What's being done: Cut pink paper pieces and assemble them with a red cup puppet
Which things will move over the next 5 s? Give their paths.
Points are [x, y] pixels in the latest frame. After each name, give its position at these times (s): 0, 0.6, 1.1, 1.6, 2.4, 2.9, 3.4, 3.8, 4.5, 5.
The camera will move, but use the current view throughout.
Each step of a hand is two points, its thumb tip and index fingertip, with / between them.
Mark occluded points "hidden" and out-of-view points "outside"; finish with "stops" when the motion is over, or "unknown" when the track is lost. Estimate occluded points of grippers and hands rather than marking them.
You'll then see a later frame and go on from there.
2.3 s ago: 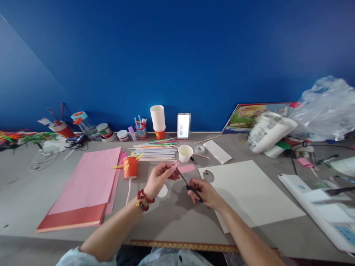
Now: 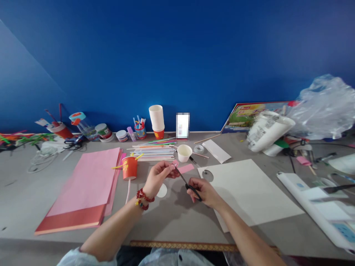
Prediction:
left hand: [175, 165]/[174, 169] [174, 165]/[173, 170] [175, 165]/[174, 169] [175, 166]/[174, 169] [175, 166]/[175, 170] [176, 166]/[174, 170] [176, 166]/[174, 170] [169, 162]/[167, 165] [138, 168]/[132, 164] [133, 169]/[119, 161]
right hand: [185, 190]/[193, 193] [185, 191]/[194, 193] [185, 190]/[193, 192] [185, 190]/[193, 192] [185, 190]/[193, 192] [185, 190]/[193, 192] [185, 190]/[193, 191] [184, 190]/[193, 190] [188, 187]/[194, 184] [192, 192]/[194, 186]

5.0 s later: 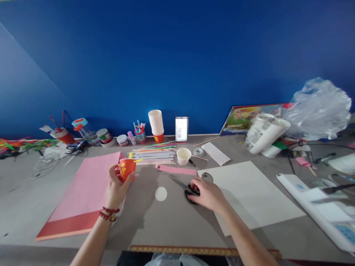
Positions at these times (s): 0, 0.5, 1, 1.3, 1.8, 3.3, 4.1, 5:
red cup puppet with yellow straw arms: [127, 171] [170, 171] [174, 175] [174, 178] [174, 180] [172, 187] [173, 189] [176, 190]
left hand: [134, 172]/[120, 165] [177, 179]/[165, 164] [182, 185]/[167, 167] [182, 189]/[165, 168] [181, 194]/[168, 169] [176, 193]/[171, 167] [179, 201]/[177, 171] [182, 200]/[180, 171]
right hand: [192, 195]/[194, 189] [188, 174]/[188, 170] [192, 173]/[191, 172] [190, 177]/[190, 176] [190, 181]/[190, 179] [189, 183]/[190, 183] [191, 186]/[186, 182] [189, 179]/[193, 181]

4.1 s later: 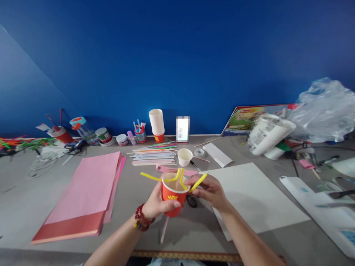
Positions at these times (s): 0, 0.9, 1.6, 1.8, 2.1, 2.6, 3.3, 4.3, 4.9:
red cup puppet with yellow straw arms: [175, 194] [177, 195] [175, 192] [175, 193] [175, 193] [179, 187] [184, 189] [184, 191] [186, 187]
left hand: [180, 206]/[178, 174] [184, 206]/[181, 174] [180, 200]/[177, 177] [179, 200]/[176, 175] [180, 200]/[175, 171] [163, 180]/[166, 168] [166, 175]/[168, 178] [173, 185]/[175, 191] [167, 179]/[177, 173]
right hand: [193, 191]/[187, 185] [191, 183]/[194, 185] [189, 185]/[185, 181] [190, 186]/[187, 178] [191, 186]/[186, 181] [182, 192]/[184, 163] [187, 193]/[186, 163] [187, 203]/[185, 168] [189, 196]/[191, 164]

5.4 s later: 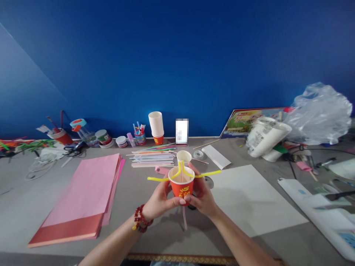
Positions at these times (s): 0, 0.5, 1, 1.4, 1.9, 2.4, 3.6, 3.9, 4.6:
red cup puppet with yellow straw arms: [182, 186] [162, 174] [158, 170] [165, 175] [168, 179] [169, 187] [179, 201] stops
left hand: [184, 203]/[182, 178] [165, 182]/[167, 169] [159, 174]/[162, 166] [168, 183]/[168, 172] [169, 186]/[170, 176] [173, 196]/[172, 178] [183, 212]/[185, 197] stops
right hand: [186, 197]/[189, 163] [172, 196]/[171, 193] [167, 205]/[170, 214] [169, 199]/[170, 209] [170, 197]/[169, 206] [190, 179]/[188, 182] [178, 186]/[174, 184] [179, 185]/[177, 185] [178, 185]/[178, 187]

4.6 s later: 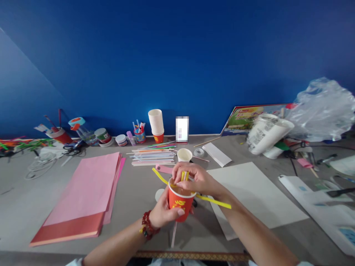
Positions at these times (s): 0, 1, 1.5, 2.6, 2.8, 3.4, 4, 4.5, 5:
left hand: [184, 213]/[186, 193] [177, 202]/[181, 188] [180, 203]/[182, 187] [186, 211]/[185, 188] [186, 213]/[184, 185] [186, 215]/[184, 185] [181, 214]/[183, 184] [183, 217]/[183, 182] [177, 206]/[178, 179]
right hand: [179, 184]/[179, 185] [173, 183]/[171, 184] [177, 188]/[174, 187] [175, 190]/[176, 190] [176, 190]/[176, 192] [179, 196]/[184, 198] [184, 190]/[183, 185] [183, 195]/[185, 190] [186, 192]/[184, 190]

